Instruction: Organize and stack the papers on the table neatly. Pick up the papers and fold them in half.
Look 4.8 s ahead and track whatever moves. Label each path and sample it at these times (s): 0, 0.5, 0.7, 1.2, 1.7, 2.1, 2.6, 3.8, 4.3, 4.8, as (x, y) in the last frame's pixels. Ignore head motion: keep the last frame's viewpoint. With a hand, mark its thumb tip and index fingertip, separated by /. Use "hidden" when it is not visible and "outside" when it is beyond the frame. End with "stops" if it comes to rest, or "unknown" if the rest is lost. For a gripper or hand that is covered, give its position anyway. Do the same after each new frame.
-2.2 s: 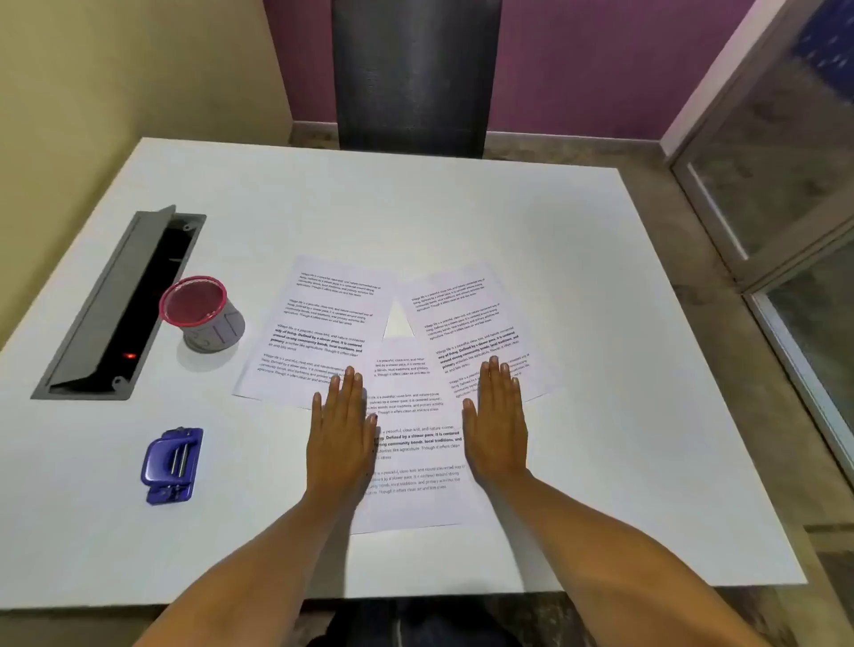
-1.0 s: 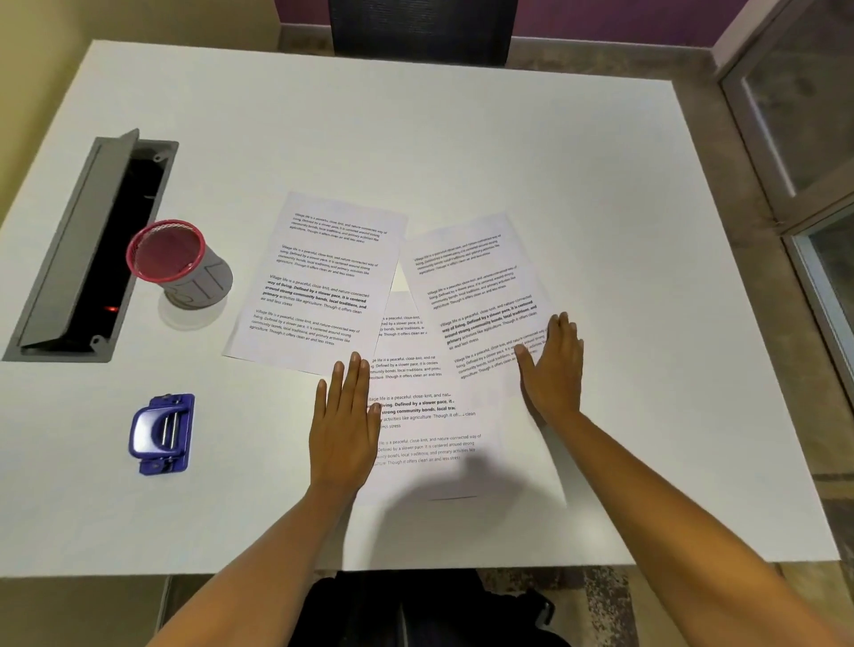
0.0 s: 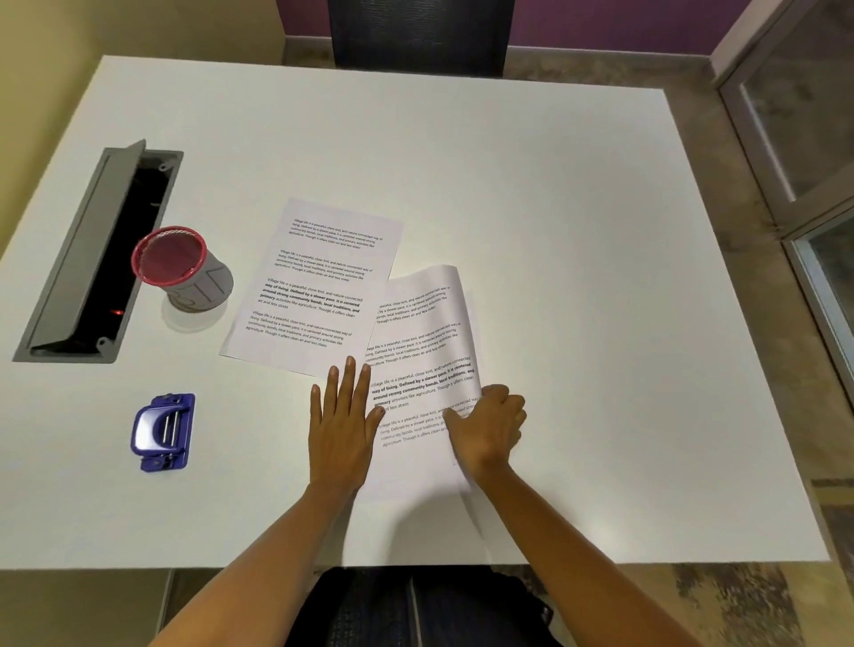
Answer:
printed paper sheet: (420, 367) (423, 366) (423, 368) (422, 363) (471, 318) (441, 232) (346, 281) (344, 300) (372, 207) (422, 224)
printed paper sheet: (407, 486) (413, 484) (414, 484) (427, 475) (472, 427) (444, 376) (351, 386) hidden hidden hidden
left hand: (376, 405)/(360, 368) (378, 407)/(360, 369) (378, 405)/(360, 369) (382, 404)/(360, 369) (358, 389)/(330, 361) (338, 378)/(333, 353) (214, 319)/(252, 325) (282, 341)/(278, 331) (319, 278)/(311, 247) (347, 229)/(342, 215)
right hand: (449, 412)/(486, 399) (448, 418)/(486, 405) (441, 408)/(483, 395) (463, 374)/(464, 373) (541, 334)/(538, 324) (512, 272)/(512, 258) (401, 310)/(401, 298) (402, 323)/(401, 318) (455, 248)/(454, 232) (480, 238)/(492, 212)

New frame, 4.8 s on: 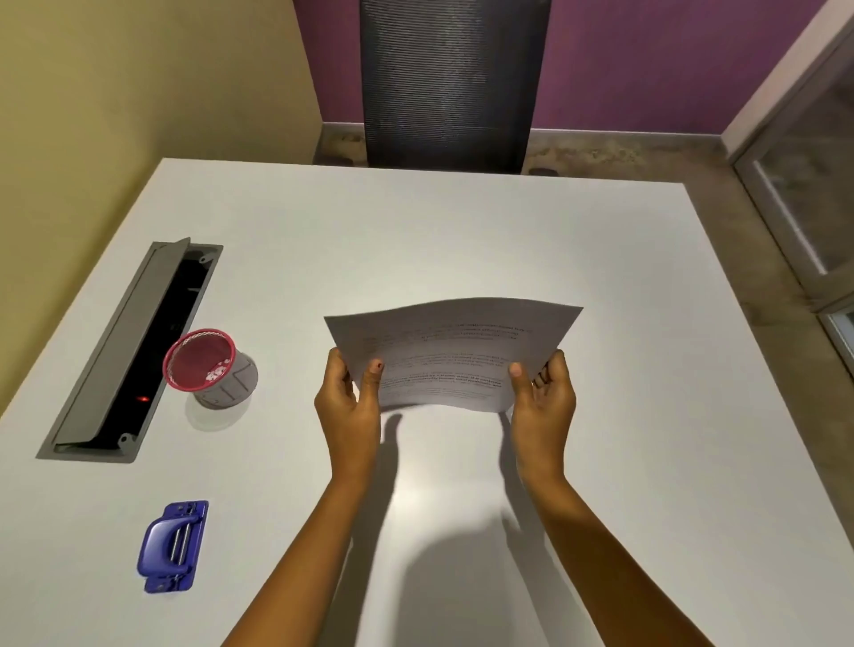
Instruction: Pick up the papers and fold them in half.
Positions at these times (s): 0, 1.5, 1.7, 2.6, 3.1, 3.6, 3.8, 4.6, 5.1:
printed paper sheet: (451, 355) (461, 365) (460, 364) (436, 395) (445, 419) (472, 386) (469, 386) (471, 391) (470, 401)
left hand: (375, 356)/(370, 346) (379, 385)/(388, 371) (382, 390)/(393, 379) (372, 418)/(376, 410) (349, 404)/(355, 392) (366, 389)/(367, 385) (357, 391)/(361, 393) (361, 398)/(365, 383) (363, 415)/(374, 412)
right hand: (510, 361)/(523, 342) (522, 381)/(531, 363) (522, 387)/(530, 372) (515, 420)/(524, 405) (548, 417)/(546, 405) (556, 398)/(569, 373) (564, 396)/(577, 372) (570, 400)/(579, 381) (566, 410)/(572, 393)

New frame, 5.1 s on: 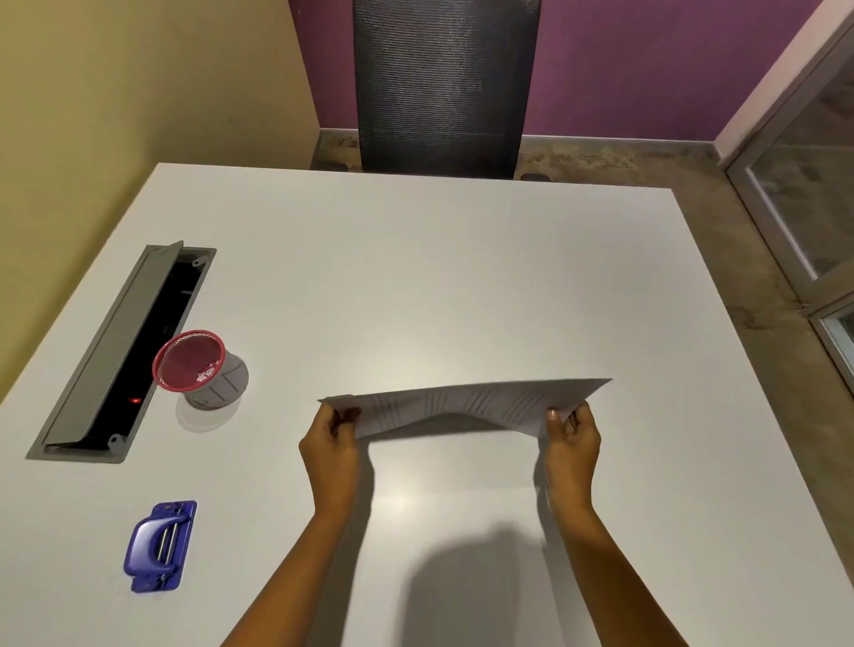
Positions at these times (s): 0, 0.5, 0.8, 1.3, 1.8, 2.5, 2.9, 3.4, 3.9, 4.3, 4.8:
printed paper sheet: (456, 402) (438, 377) (442, 367) (447, 352) (455, 368) (454, 378) (416, 359) (424, 348) (445, 367) (448, 360) (451, 384)
left hand: (350, 416)/(360, 412) (341, 416)/(343, 407) (336, 414)/(341, 416) (372, 365)/(374, 356) (377, 370)/(378, 358) (377, 403)/(380, 409) (349, 392)/(347, 379) (331, 379)/(324, 370) (332, 382)/(338, 365) (335, 368)/(334, 351) (338, 384)/(340, 372)
right hand: (551, 410)/(557, 394) (488, 426)/(493, 408) (489, 405)/(488, 387) (514, 371)/(507, 356) (524, 380)/(523, 369) (517, 413)/(518, 405) (485, 443)/(511, 426) (506, 424)/(514, 406) (555, 394)/(551, 377) (558, 373)/(556, 371) (552, 392)/(558, 377)

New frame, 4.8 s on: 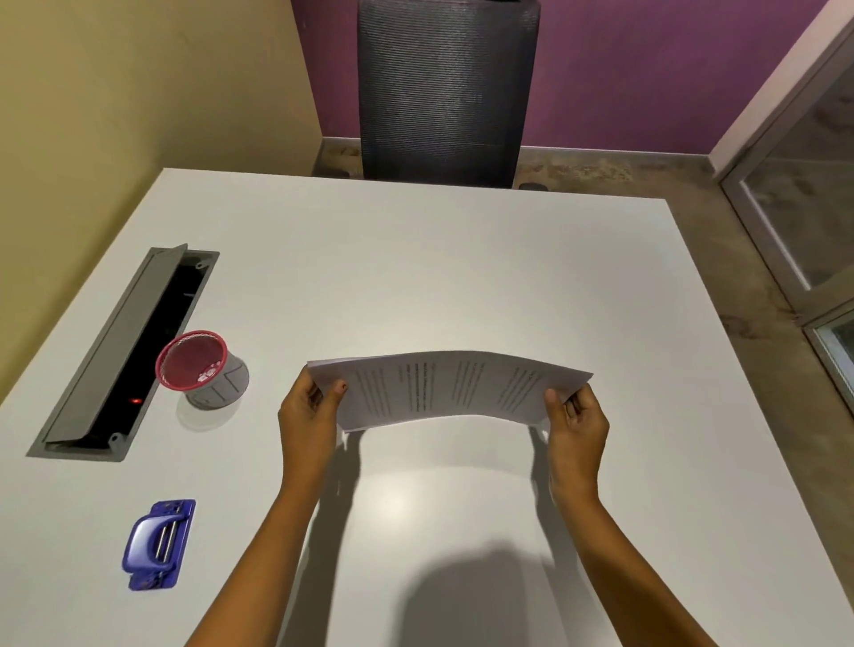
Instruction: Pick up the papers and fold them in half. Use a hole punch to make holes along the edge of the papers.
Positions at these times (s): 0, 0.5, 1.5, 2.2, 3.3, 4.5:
printed paper sheet: (448, 384) (448, 391) (414, 391) (394, 474) (425, 493) (427, 502)
blue hole punch: (157, 544) (157, 544) (157, 544) (157, 544) (157, 538) (323, 493)
left hand: (338, 383)/(340, 371) (344, 392)/(346, 374) (316, 411)/(320, 402) (339, 526)/(333, 522) (165, 555)/(124, 547) (309, 488)/(312, 489)
right hand: (547, 394)/(553, 378) (544, 399)/(555, 378) (539, 435)/(561, 420) (439, 530)/(439, 543) (501, 520)/(494, 494) (503, 530)/(494, 504)

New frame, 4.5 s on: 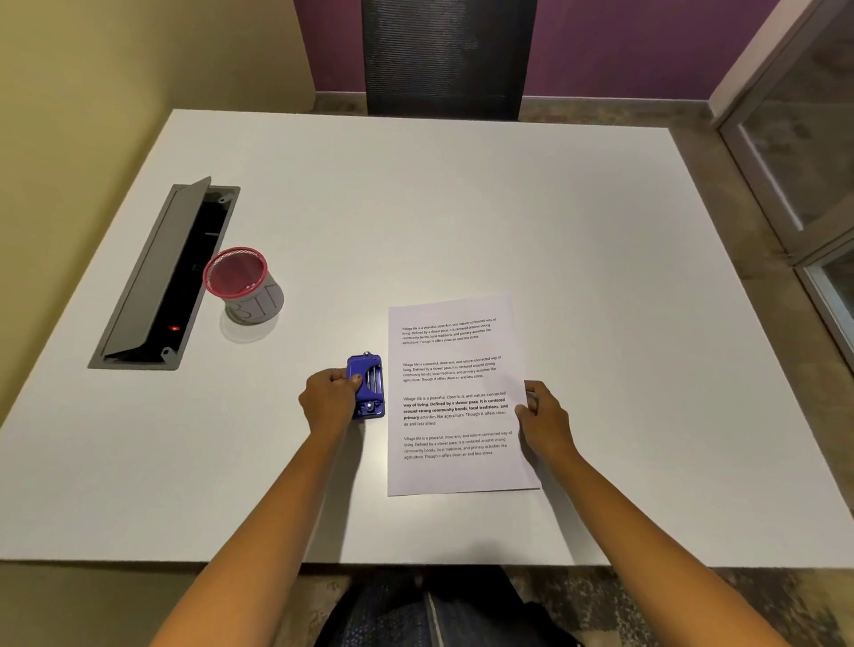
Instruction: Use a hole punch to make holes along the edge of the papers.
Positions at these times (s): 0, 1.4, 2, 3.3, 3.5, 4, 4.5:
printed paper sheet: (456, 394) (452, 359) (440, 361) (441, 366) stops
blue hole punch: (364, 386) (375, 364) stops
left hand: (353, 380)/(355, 381) (367, 358)/(363, 360) (366, 357)/(361, 360) (370, 359)/(361, 359) (367, 355)/(357, 362) (362, 364)/(353, 365) (364, 369)/(358, 363)
right hand: (526, 411)/(517, 392) (515, 379)/(509, 364) (505, 381)/(498, 366) (507, 387)/(499, 373) stops

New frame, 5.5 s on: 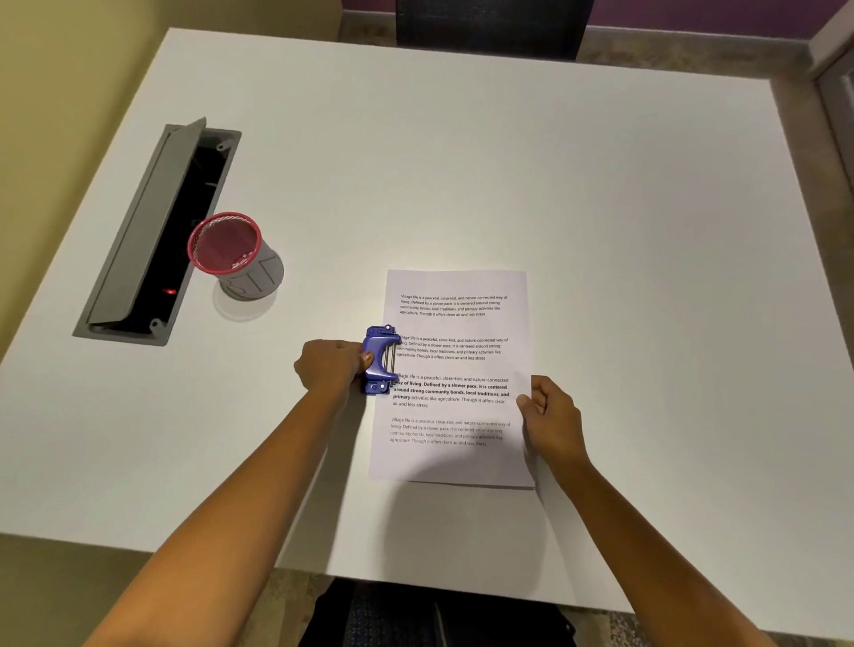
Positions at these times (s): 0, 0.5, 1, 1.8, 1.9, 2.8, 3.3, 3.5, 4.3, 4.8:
printed paper sheet: (454, 374) (457, 372) (517, 381) (534, 354) (535, 353) (546, 345) (555, 310) (570, 289) (638, 244) (630, 251)
left hand: (365, 359)/(365, 349) (363, 360)/(372, 346) (365, 359)/(369, 343) (442, 367)/(438, 382) (439, 365)/(437, 378) (451, 282)/(449, 294) (452, 294)/(454, 296) (476, 276)/(475, 278) (570, 223)/(575, 225) (569, 228)/(564, 230)
right hand: (522, 398)/(518, 386) (528, 397)/(524, 384) (585, 418)/(581, 401) (611, 408)/(610, 386) (613, 409)/(613, 388) (627, 391)/(628, 370) (634, 352)/(634, 332) (648, 330)/(647, 312) (707, 270)/(712, 261) (706, 278)/(711, 267)

